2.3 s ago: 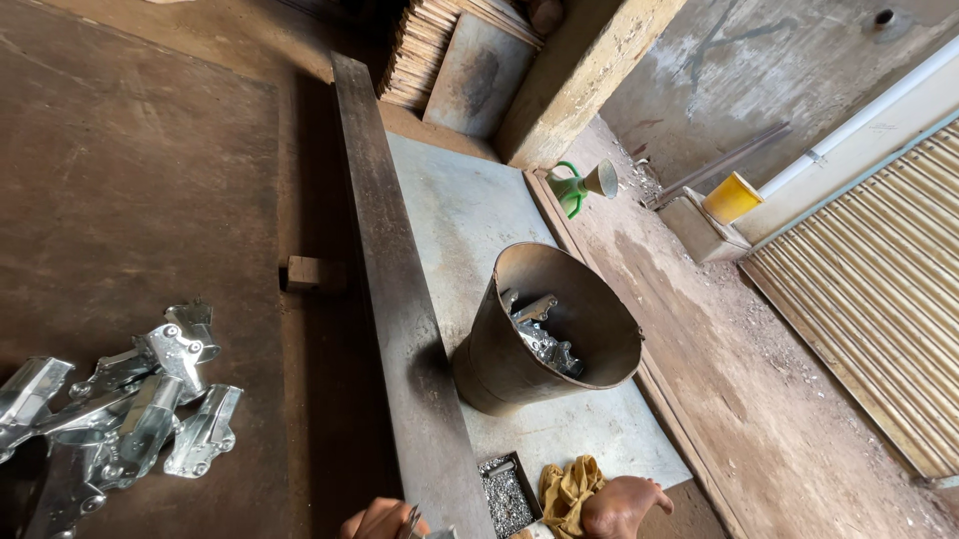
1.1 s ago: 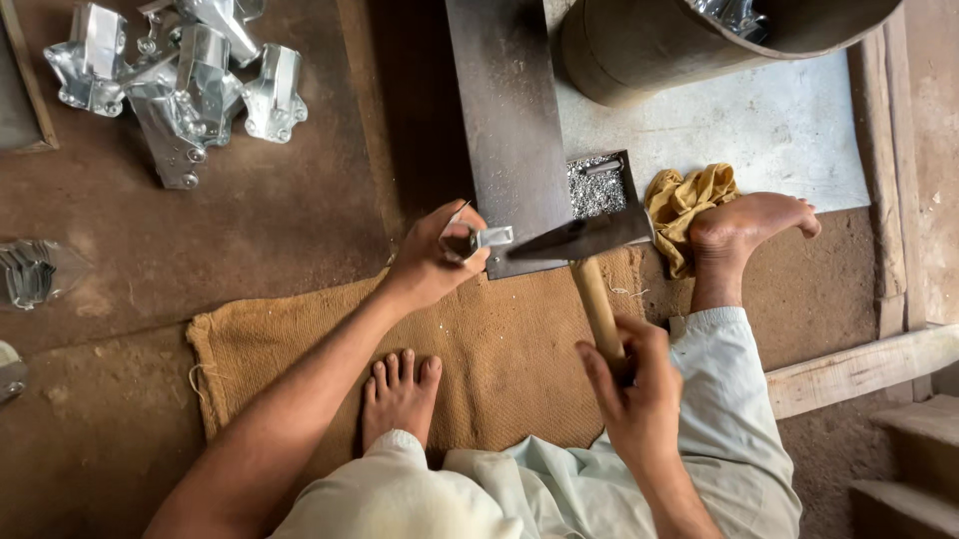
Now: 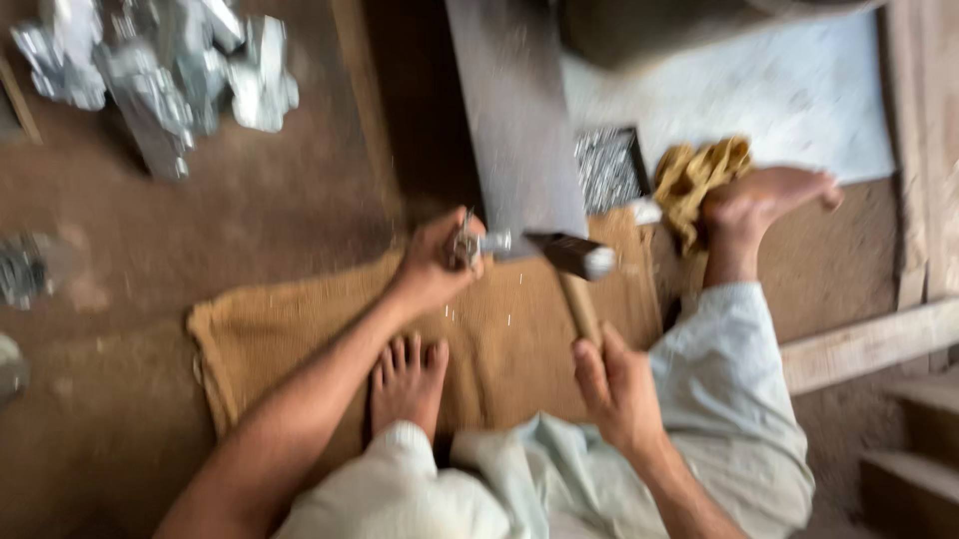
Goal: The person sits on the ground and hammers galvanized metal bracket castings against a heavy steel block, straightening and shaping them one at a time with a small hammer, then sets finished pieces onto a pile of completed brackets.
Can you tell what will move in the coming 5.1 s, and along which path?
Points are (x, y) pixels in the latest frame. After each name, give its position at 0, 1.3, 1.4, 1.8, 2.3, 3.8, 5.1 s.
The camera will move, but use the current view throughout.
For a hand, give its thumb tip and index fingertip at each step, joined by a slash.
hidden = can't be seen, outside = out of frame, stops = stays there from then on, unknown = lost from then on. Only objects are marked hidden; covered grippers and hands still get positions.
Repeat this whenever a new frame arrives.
small wooden-handled hammer: (575, 292) (564, 296) (549, 307) (542, 365) (627, 431) (627, 431) (591, 293)
galvanized metal bracket: (472, 244) (470, 251) (472, 249) (416, 260) (509, 370) (511, 213) (516, 219)
left hand: (480, 257)/(477, 246) (489, 262)/(479, 254) (483, 263)/(474, 250) (428, 294)/(446, 290) (499, 425)/(503, 434) (505, 238)/(512, 184) (505, 243)/(521, 196)
right hand: (574, 331)/(576, 347) (542, 341)/(560, 347) (547, 346)/(568, 354) (542, 387)/(555, 369) (539, 402)/(509, 348) (589, 320)/(584, 326) (586, 320)/(587, 341)

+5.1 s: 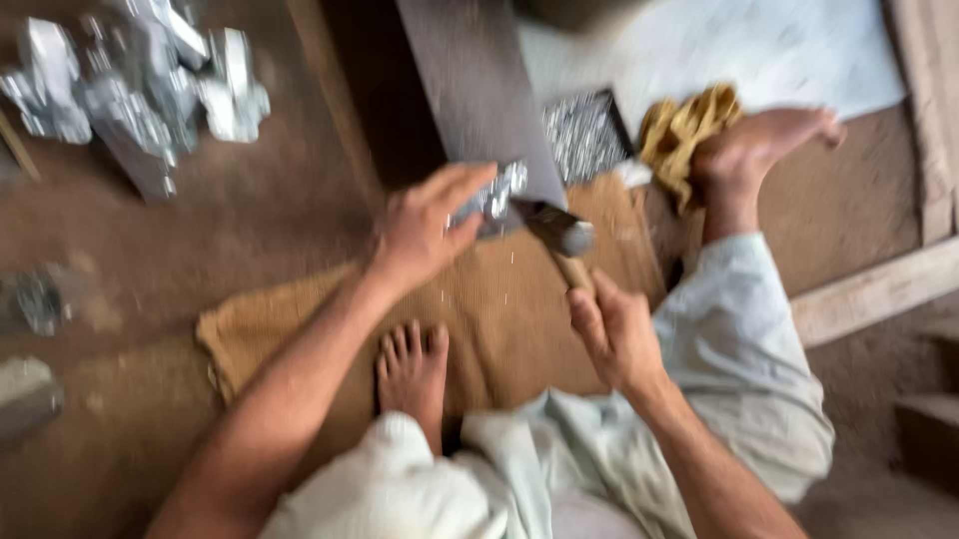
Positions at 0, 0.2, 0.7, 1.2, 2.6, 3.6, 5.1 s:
small wooden-handled hammer: (568, 258) (545, 230) (540, 244) (587, 251) (549, 329) (561, 363) (588, 282)
left hand: (481, 219)/(489, 170) (482, 221)/(492, 168) (483, 216)/(490, 165) (484, 223)/(493, 172) (427, 358)/(426, 342) (482, 229)/(478, 170) (484, 244)/(489, 184)
right hand: (567, 284)/(573, 306) (561, 278)/(570, 307) (562, 277)/(570, 295) (577, 278)/(592, 297) (522, 364)/(513, 351) (536, 280)/(558, 247) (581, 318)/(591, 336)

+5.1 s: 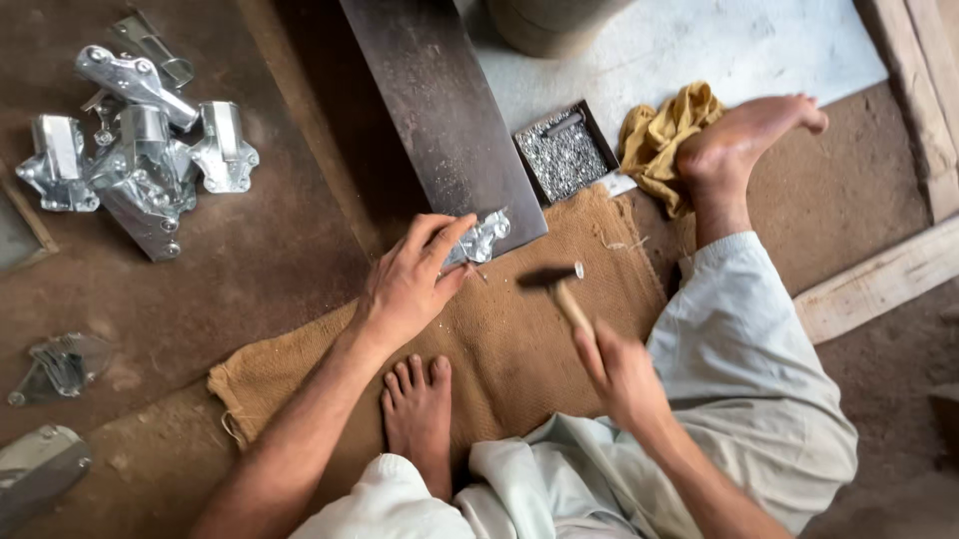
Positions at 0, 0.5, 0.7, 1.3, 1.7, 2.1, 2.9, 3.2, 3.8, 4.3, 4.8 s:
small wooden-handled hammer: (566, 302) (539, 382) (539, 382) (548, 354) (550, 285) (586, 268) (557, 372) stops
galvanized metal bracket: (475, 240) (381, 275) (373, 246) (448, 194) (451, 196) (449, 195) (422, 272) (421, 236) (451, 219) (471, 207) (457, 188)
left hand: (469, 272)/(466, 214) (329, 222)/(369, 229) (335, 205)/(360, 213) (452, 165)/(439, 179) (459, 173)/(437, 187) (452, 176)/(436, 187) (415, 238)/(416, 244) (414, 205)/(411, 204) (433, 238)/(427, 202) (447, 223)/(444, 194) (436, 201)/(440, 188)
right hand: (576, 334)/(589, 351) (508, 266)/(504, 250) (463, 231)/(469, 212) (565, 389)/(555, 390) (561, 323)/(571, 338) (588, 332)/(603, 326) (572, 203)/(590, 184) (539, 173)/(530, 166) (555, 282)/(547, 285) (507, 311)/(500, 298) (483, 234)/(482, 223)

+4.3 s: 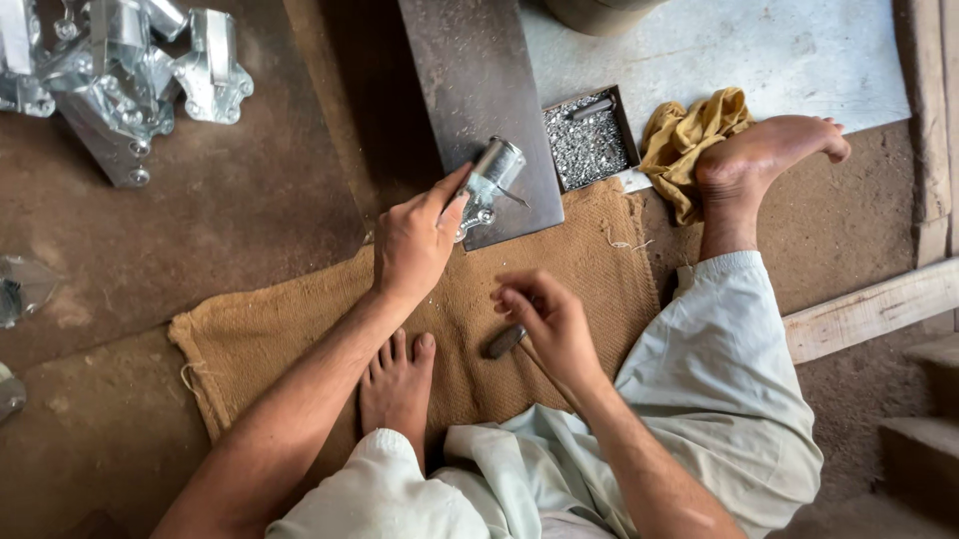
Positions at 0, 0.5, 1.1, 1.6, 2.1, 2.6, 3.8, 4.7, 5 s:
small wooden-handled hammer: (527, 353) (527, 353) (550, 366) (566, 282) (607, 293) (539, 368) (523, 375) stops
galvanized metal bracket: (487, 183) (476, 159) (499, 179) (501, 179) (502, 184) outside hidden hidden hidden
galvanized metal bracket: (18, 67) (18, 67) (18, 67) (18, 67) (18, 67) (18, 67) (18, 67) (93, 45) (218, 137)
galvanized metal bracket: outside outside outside outside outside outside outside (303, 142) (303, 142)
left hand: (462, 196)/(463, 163) (455, 170)/(458, 156) (475, 191)/(473, 158) (476, 201)/(477, 156) (478, 214)/(473, 165) (578, 58)/outside outside (129, 51)/(67, 15) (233, 157)/(219, 114)
right hand: (509, 298)/(503, 283) (498, 214)/(498, 202) (565, 416)/(578, 419) (571, 328)/(580, 346) (589, 371)/(585, 376) (555, 394)/(567, 415) (725, 158)/(794, 133) (521, 362)/(519, 350) (503, 317)/(499, 306)

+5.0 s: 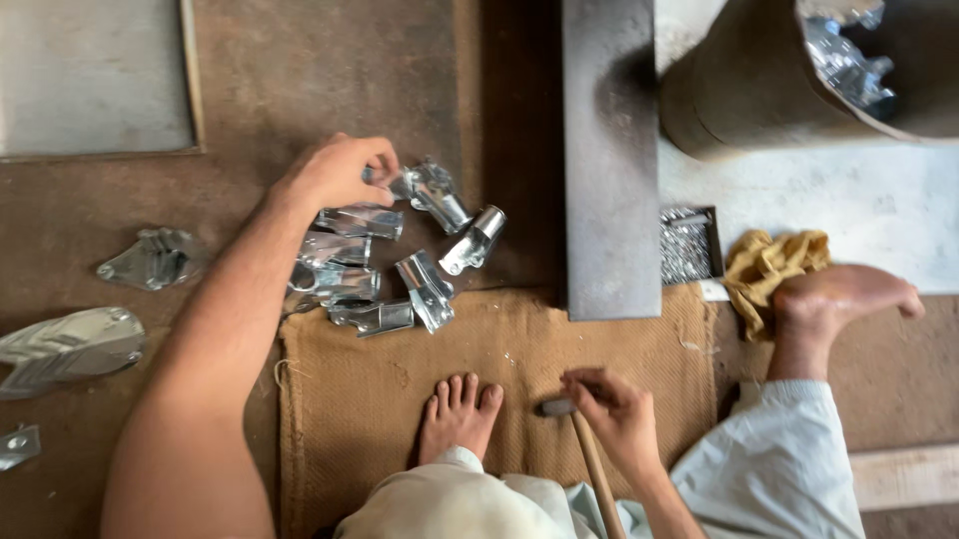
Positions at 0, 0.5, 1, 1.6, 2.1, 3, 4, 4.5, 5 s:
small wooden-handled hammer: (584, 446) (584, 446) (584, 446) (584, 446) (584, 446) (620, 368) (662, 409) (623, 446) (623, 446)
galvanized metal bracket: (381, 178) (435, 302) (499, 365) (550, 371) (551, 353) (556, 323) (557, 322) (514, 394) (482, 362)
left hand: (388, 196)/(389, 161) (453, 293)/(440, 269) (519, 387)/(497, 355) (556, 395)/(536, 363) (565, 364)/(539, 348) (567, 331)/(543, 308) (565, 340)/(544, 312) (526, 387)/(516, 363) (507, 381)/(492, 366)
right hand: (579, 389)/(575, 377) (574, 332)/(576, 321) (571, 328)/(578, 313) (570, 385)/(566, 366) (596, 414)/(611, 391) (625, 426)/(632, 444) (634, 419)/(649, 419) (642, 458)/(624, 462) (597, 351)/(601, 347)

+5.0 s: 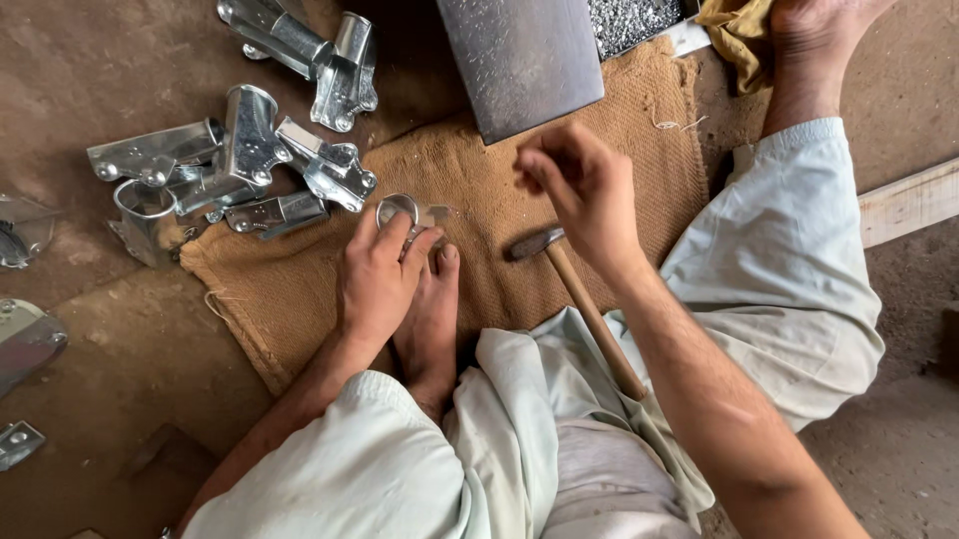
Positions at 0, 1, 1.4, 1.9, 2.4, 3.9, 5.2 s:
small wooden-handled hammer: (578, 295) (578, 295) (578, 295) (578, 295) (593, 175) (580, 146) (539, 144)
galvanized metal bracket: (405, 222) (422, 219) (410, 181) (418, 155) (451, 38) (449, 100) (444, 106)
left hand: (434, 235)/(415, 222) (435, 215)/(426, 209) (427, 229)/(392, 212) (458, 193)/(436, 144) (483, 68)/(460, 27) (468, 125)/(457, 104) (462, 125)/(452, 102)
right hand: (522, 164)/(528, 156) (454, 230)/(448, 224) (441, 224)/(434, 209) (547, 253)/(566, 221) (587, 272)/(594, 239) (586, 242)/(614, 168) (582, 227)/(588, 162)

